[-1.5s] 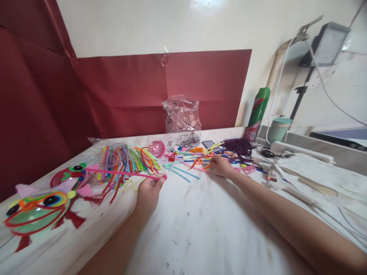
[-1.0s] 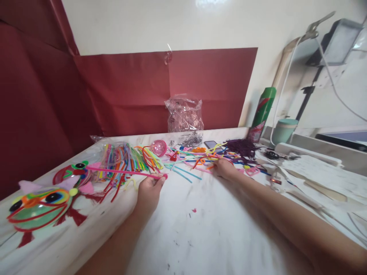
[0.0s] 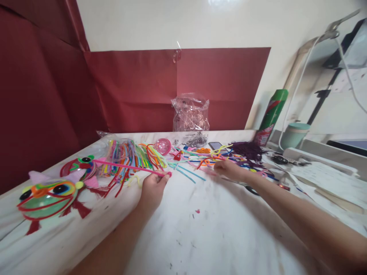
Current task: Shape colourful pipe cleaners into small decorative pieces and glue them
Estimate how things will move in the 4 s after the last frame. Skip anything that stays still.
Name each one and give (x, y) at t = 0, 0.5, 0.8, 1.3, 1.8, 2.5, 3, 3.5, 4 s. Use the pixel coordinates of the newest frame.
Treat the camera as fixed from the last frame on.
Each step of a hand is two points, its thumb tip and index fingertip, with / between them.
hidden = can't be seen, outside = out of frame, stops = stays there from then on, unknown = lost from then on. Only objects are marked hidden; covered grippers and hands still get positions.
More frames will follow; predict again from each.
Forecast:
pink pipe cleaner: (135, 169) (133, 168) (135, 168) (161, 177) (163, 180) (167, 184) (164, 181) (167, 182) (174, 182)
left hand: (170, 175)/(169, 177) (168, 175)/(167, 176) (169, 175)/(168, 176) (183, 185)/(179, 190) (187, 188)/(184, 193) (195, 197)/(196, 201) (192, 201)/(195, 202) (195, 201)/(195, 203) (192, 197)/(192, 199)
right hand: (213, 172)/(215, 174) (195, 171)/(194, 168) (194, 181)/(196, 183) (197, 190)/(195, 199) (199, 190)/(197, 191) (199, 193)/(201, 203) (198, 198)/(199, 206) (199, 201)/(200, 208) (197, 198)/(195, 203)

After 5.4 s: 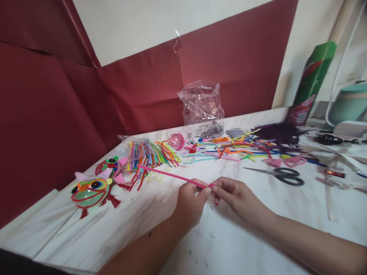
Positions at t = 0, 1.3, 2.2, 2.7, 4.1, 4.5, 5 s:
left hand: (208, 189)/(208, 192) (208, 187)/(209, 191) (206, 187)/(205, 190) (208, 197)/(211, 199) (208, 187)/(208, 190) (210, 196)/(213, 199) (209, 189)/(209, 191)
right hand: (211, 187)/(213, 195) (211, 186)/(213, 194) (210, 190)/(209, 194) (217, 200)/(219, 209) (211, 187)/(212, 195) (220, 197)/(222, 206) (212, 188)/(213, 195)

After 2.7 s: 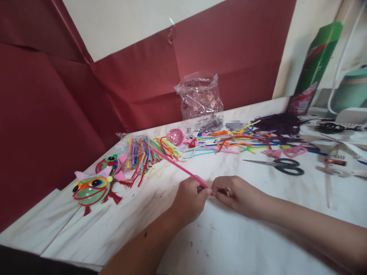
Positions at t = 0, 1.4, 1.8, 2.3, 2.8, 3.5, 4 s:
pink pipe cleaner: (183, 170) (176, 173) (184, 172) (176, 172) (187, 173) (193, 178) (186, 174)
left hand: (207, 190)/(210, 192) (207, 181)/(206, 184) (209, 189)/(212, 191) (208, 183)/(208, 185) (208, 188)/(210, 192) (208, 192)/(210, 193) (208, 185)/(208, 189)
right hand: (216, 193)/(218, 201) (210, 181)/(211, 188) (219, 190)/(221, 198) (210, 181)/(212, 188) (213, 189)/(214, 196) unknown

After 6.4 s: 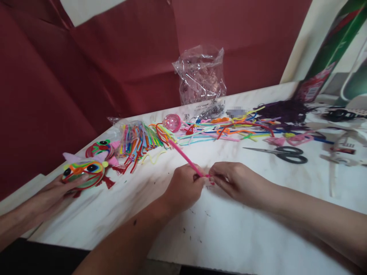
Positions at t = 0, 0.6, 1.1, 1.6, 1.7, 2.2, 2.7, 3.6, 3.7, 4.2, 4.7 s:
pink pipe cleaner: (188, 160) (185, 160) (181, 160) (188, 161) (193, 164) (191, 165) (186, 162) (189, 163) (194, 166) (189, 163) (188, 162)
left hand: (205, 178)/(206, 181) (206, 174)/(206, 177) (204, 171)/(203, 174) (204, 176)/(206, 179) (203, 177)/(206, 180) (206, 177)/(208, 181) (207, 171)/(206, 174) (206, 176)/(206, 178) (207, 178)/(207, 181) (207, 172)/(205, 175) (205, 170)/(201, 173)
right hand: (212, 178)/(213, 185) (211, 174)/(212, 183) (208, 172)/(212, 181) (214, 178)/(215, 187) (212, 179)/(214, 187) (213, 177)/(212, 184) (209, 169)/(211, 179) (213, 177)/(216, 187) (215, 180)/(218, 189) (210, 174)/(213, 183) (207, 173)/(209, 178)

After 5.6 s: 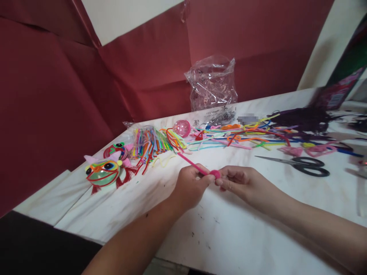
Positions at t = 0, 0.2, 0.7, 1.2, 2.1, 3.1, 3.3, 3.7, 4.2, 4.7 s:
pink pipe cleaner: (200, 169) (200, 170) (201, 169) (203, 172) (203, 173) (203, 172) (205, 174) (204, 172) (207, 177) (206, 172)
right hand: (216, 179)/(220, 187) (218, 177)/(223, 188) (217, 181)/(221, 189) (217, 176)/(225, 188) (217, 178)/(225, 190) (218, 178)/(221, 189) (220, 183)/(225, 194) (217, 178)/(221, 188) (221, 185)/(224, 195) (216, 178)/(221, 189)

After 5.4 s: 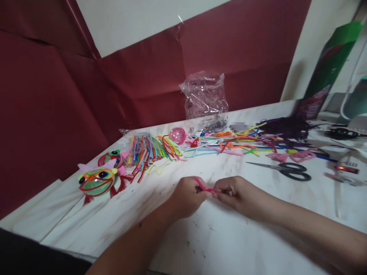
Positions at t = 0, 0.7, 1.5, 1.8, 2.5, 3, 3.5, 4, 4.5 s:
pink pipe cleaner: (204, 188) (204, 186) (206, 176) (205, 178) (205, 182) (205, 179) (203, 181) stops
left hand: (210, 193)/(209, 195) (208, 189)/(206, 192) (212, 186)/(212, 188) (206, 182)/(204, 184) (207, 185)/(205, 188) (207, 185)/(206, 186) (207, 187)/(205, 189) (206, 185)/(204, 188) (206, 189)/(203, 193)
right hand: (215, 194)/(223, 204) (215, 191)/(219, 201) (212, 176)/(218, 190) (210, 181)/(216, 194) (210, 185)/(218, 198) (210, 183)/(217, 195) (209, 187)/(216, 197) (210, 184)/(215, 197) (209, 191)/(216, 201)

